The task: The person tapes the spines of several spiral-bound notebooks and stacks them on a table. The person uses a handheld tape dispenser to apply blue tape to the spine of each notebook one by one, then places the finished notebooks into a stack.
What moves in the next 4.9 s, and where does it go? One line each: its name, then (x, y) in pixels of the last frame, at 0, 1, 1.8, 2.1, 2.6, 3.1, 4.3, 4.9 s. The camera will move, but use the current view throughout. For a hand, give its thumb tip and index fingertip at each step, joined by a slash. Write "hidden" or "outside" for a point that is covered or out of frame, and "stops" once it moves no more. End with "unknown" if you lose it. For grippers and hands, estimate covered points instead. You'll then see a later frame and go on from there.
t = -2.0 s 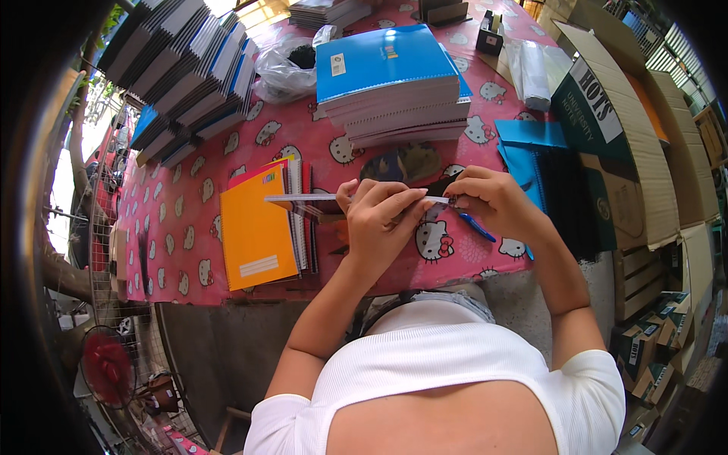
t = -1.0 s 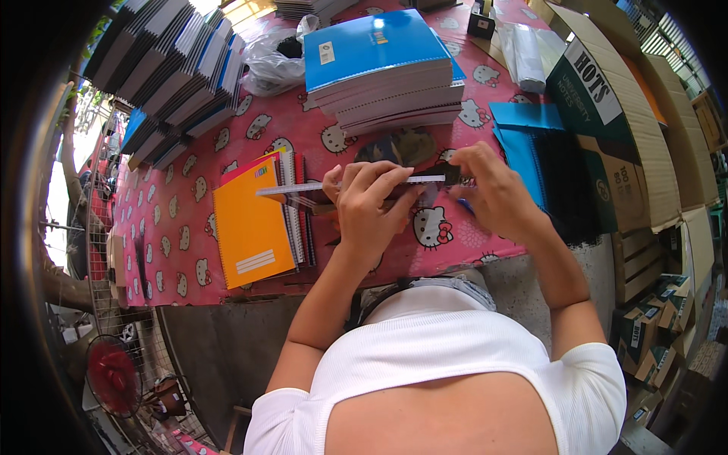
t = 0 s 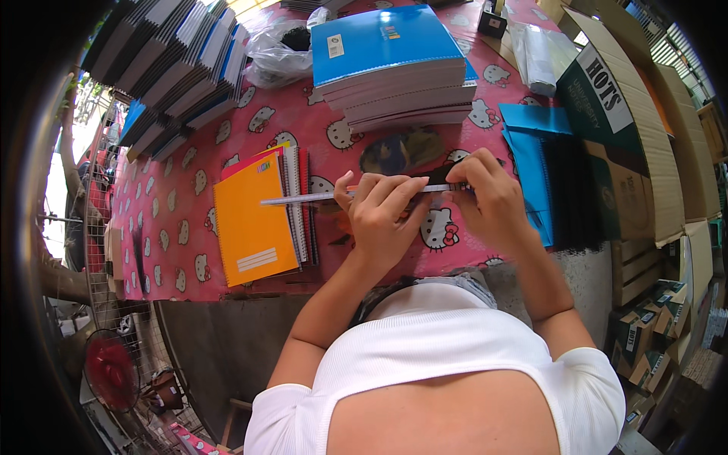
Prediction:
purple spiral notebook: (345, 199) (347, 202) (362, 197) (383, 194) (380, 191) (394, 189) (374, 186) (368, 178)
blue camouflage slipper: (402, 151) (396, 149) (425, 156) (468, 119) (421, 119) (378, 140) (343, 116) (320, 144)
black spiral coil: (461, 187) (483, 201) (469, 192) (444, 183) (441, 185) (424, 172) (380, 167) (364, 158)
left hand: (425, 198)/(424, 183) (427, 203)/(404, 191) (412, 201)/(388, 183) (388, 195)/(363, 187) (364, 190)/(336, 180) (360, 184)/(330, 169) (323, 182)/(287, 166) (291, 186)/(270, 168)
right hand: (447, 189)/(453, 180) (421, 168)/(419, 144) (462, 177)/(437, 146) (444, 161)/(422, 131) (423, 152)/(391, 127) (407, 154)/(378, 132) (351, 150)/(328, 137) (345, 155)/(333, 131)

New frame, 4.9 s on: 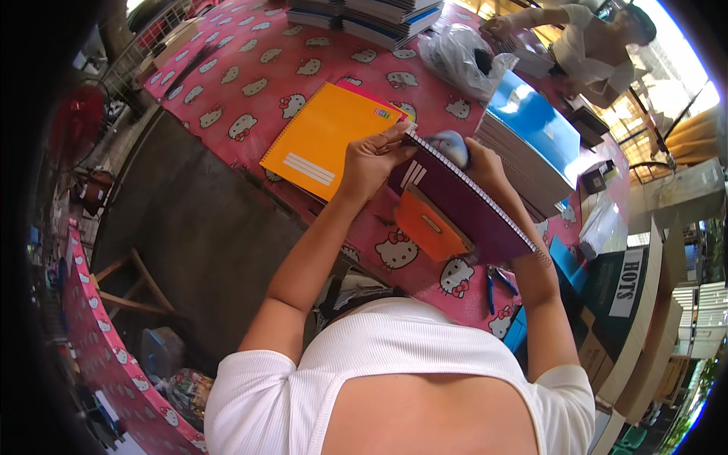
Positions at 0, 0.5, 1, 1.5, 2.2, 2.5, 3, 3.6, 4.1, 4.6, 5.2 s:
purple spiral notebook: (466, 205) (487, 186) (457, 201) (458, 211) (305, 140) (318, 162) (322, 100) (355, 159) (321, 169) (330, 219) (317, 192)
stack of multicolored spiral notebooks: (326, 139) (326, 139) (326, 139) (326, 139) (326, 139) (326, 139) (326, 139) (344, 162) (359, 147) (366, 222) (342, 199)
blue camouflage slipper: (450, 149) (492, 214) stops
blue-handled pliers: (496, 282) (492, 282) (486, 302) (461, 291) (480, 287) stops
orange wooden notebook holder: (431, 225) (431, 225) (431, 225) (431, 225) (431, 225) (416, 219) (416, 166) stops
black spiral coil: (478, 191) (512, 176) (481, 247) (489, 238) (367, 159) (350, 160) (393, 115) (395, 191) hidden hidden hidden
left hand: (411, 153)/(409, 126) (467, 177)/(464, 146) (447, 268)/(452, 260) (446, 248)/(456, 242) (397, 58)/(396, 57) (375, 56)/(365, 76) (354, 1)/outside (347, 103)/(348, 117) (297, 134)/(324, 117) (328, 188)/(394, 151) (296, 167)/(389, 132)
right hand: (451, 172)/(458, 149) (480, 288)/(504, 271) (463, 307)/(479, 290) (466, 290)/(456, 284) (478, 230)/(501, 202) (416, 236)/(440, 189) (343, 155)/(365, 133) (393, 146)/(402, 174) (341, 209)/(415, 226) (305, 260)/(378, 311) (284, 262)/(382, 302)

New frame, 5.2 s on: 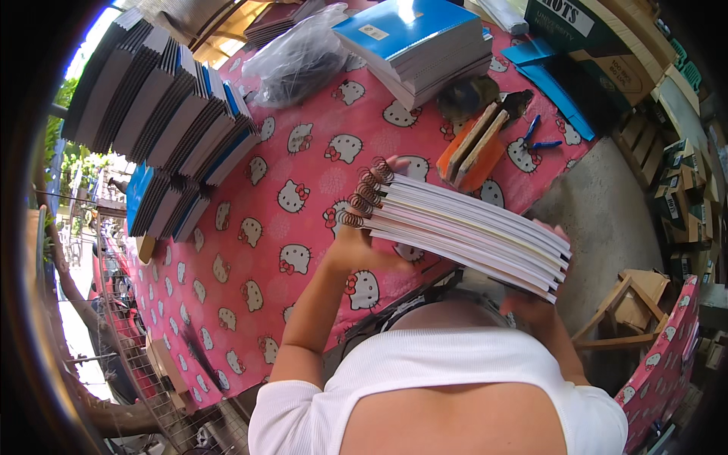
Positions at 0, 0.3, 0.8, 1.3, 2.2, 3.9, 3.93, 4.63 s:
purple spiral notebook: (457, 255) (463, 263) (459, 269) (465, 254) (466, 248) (333, 227) stops
stack of multicolored spiral notebooks: (464, 231) (472, 239) (465, 245) (471, 232) (476, 218) (376, 208) stops
orange wooden notebook holder: (473, 147) (473, 147) (473, 147) (473, 147) (473, 147) (490, 150) (498, 146) (505, 146)
left hand: (408, 271)/(394, 159) (394, 210)/(389, 153) (394, 233)/(399, 176) (403, 194)/(399, 163) (424, 224)/(413, 174) (394, 162)/(344, 135) (424, 165)/(382, 128) (481, 162)/(474, 139)
right hand: (496, 309)/(560, 227) (489, 310)/(557, 239) (485, 308)/(538, 231) (528, 334)/(553, 213) (530, 312)/(529, 216) (468, 166)/(467, 137) (473, 158)/(470, 130) (390, 67)/(367, 72)

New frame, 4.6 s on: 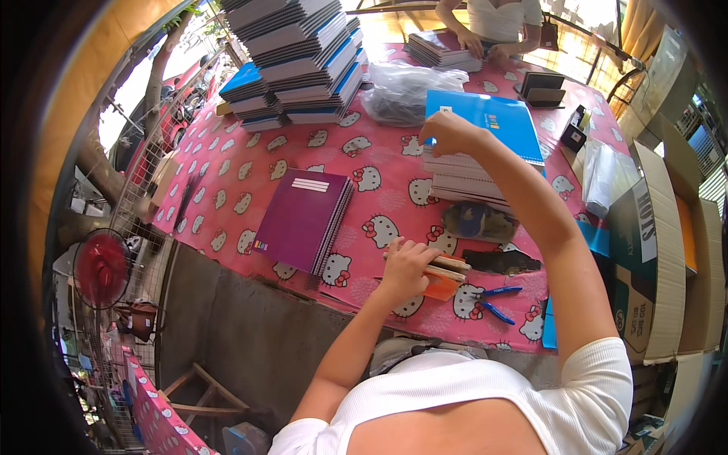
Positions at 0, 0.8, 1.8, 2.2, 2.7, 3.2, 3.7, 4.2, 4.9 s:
light blue notebook: (489, 123) (489, 123) (490, 119) (491, 120) (486, 105) (498, 126) (499, 126) (497, 121) (465, 34)
left hand: (429, 272)/(439, 253) (425, 275)/(440, 254) (433, 139)/(429, 145) (432, 145)/(432, 140) (436, 136)/(404, 112) (455, 132)/(455, 122) (451, 138)/(455, 130) (455, 130)/(462, 123) (392, 35)/(394, 31)
right hand: (436, 152)/(418, 142) (440, 155)/(422, 142) (442, 145)/(424, 136) (442, 146)/(426, 136) (461, 101)/(448, 81) (636, 47)/(639, 51) (599, 219)/(601, 224) (641, 371)/(637, 371) (636, 347)/(632, 341)

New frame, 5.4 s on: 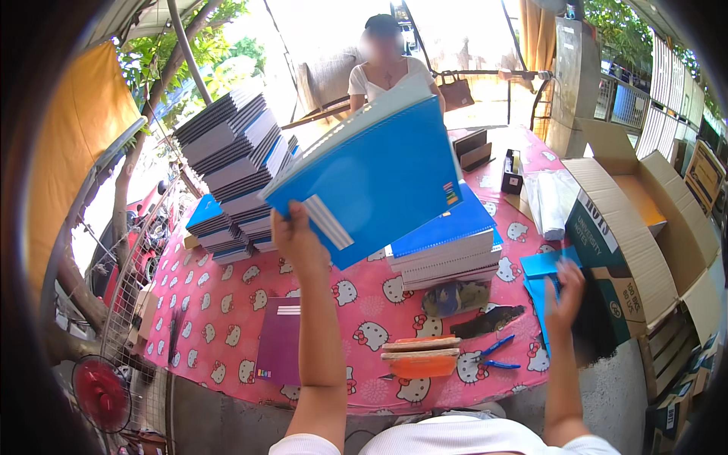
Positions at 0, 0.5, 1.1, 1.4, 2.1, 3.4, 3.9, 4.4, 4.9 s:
light blue notebook: (366, 176) (404, 182) (427, 277) (423, 320) (414, 350) (417, 342) (422, 356) (419, 354) (412, 346)
black spiral coil: hidden hidden hidden hidden hidden (502, 296) (488, 355) (489, 355) (489, 338)
left hand: (292, 203)/(290, 195) (351, 182)/(348, 179) (363, 281)/(349, 268) (361, 331)/(348, 324) (438, 341)/(426, 306) (466, 334)/(462, 327) (467, 369)/(468, 359) (466, 368)/(466, 357) (458, 348)/(456, 337)
right hand: (551, 282)/(564, 267) (462, 193)/(469, 172) (466, 304)/(467, 290) (456, 340)/(456, 331) (464, 358)/(464, 346) (503, 305)/(509, 298) (493, 360)/(487, 350) (494, 364)/(489, 356) (489, 339)/(489, 327)

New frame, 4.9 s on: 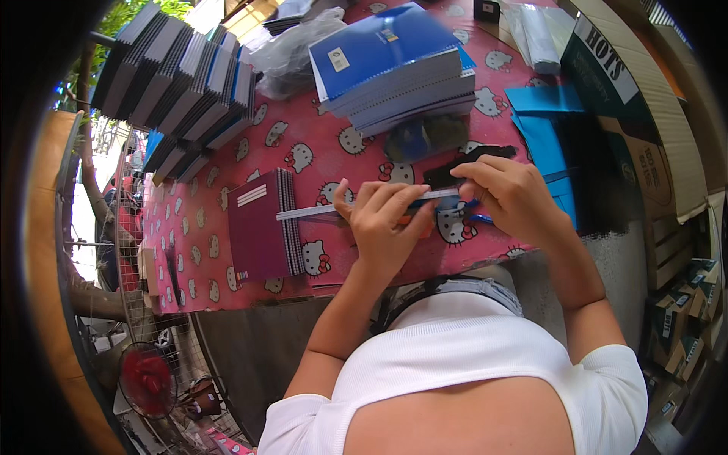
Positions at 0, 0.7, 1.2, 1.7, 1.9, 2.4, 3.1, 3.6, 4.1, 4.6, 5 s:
blue camouflage slipper: (427, 138) (427, 138) (427, 138) (421, 134) (427, 126) (480, 126) (439, 147) (353, 175) (332, 162) (310, 183) (372, 178)
light blue notebook: (366, 207) (361, 208) (361, 210) (373, 214) (372, 218) (378, 209) (379, 206) (395, 203) (382, 205) (379, 209) (357, 218)
black spiral coil: (466, 190) (462, 187) (465, 191) (498, 195) (488, 198) (475, 188) (470, 190) (420, 187) (410, 185) (383, 197) (362, 199)
left hand: (428, 203)/(422, 189) (429, 200)/(426, 185) (430, 201)/(420, 187) (430, 217)/(417, 198) (425, 215)/(411, 202) (423, 204)/(402, 190) (384, 207)/(361, 194) (356, 206)/(324, 192) (335, 204)/(291, 191) (305, 214)/(289, 199) (295, 209)/(275, 197)
right hand: (467, 191)/(465, 174) (451, 192)/(459, 181) (446, 196)/(454, 183) (447, 148)/(445, 126) (450, 147)/(451, 125) (472, 172)/(449, 144) (438, 172)/(414, 155) (399, 173)/(373, 154) (382, 170)/(351, 151) (368, 172)/(344, 154) (485, 216)/(474, 175)

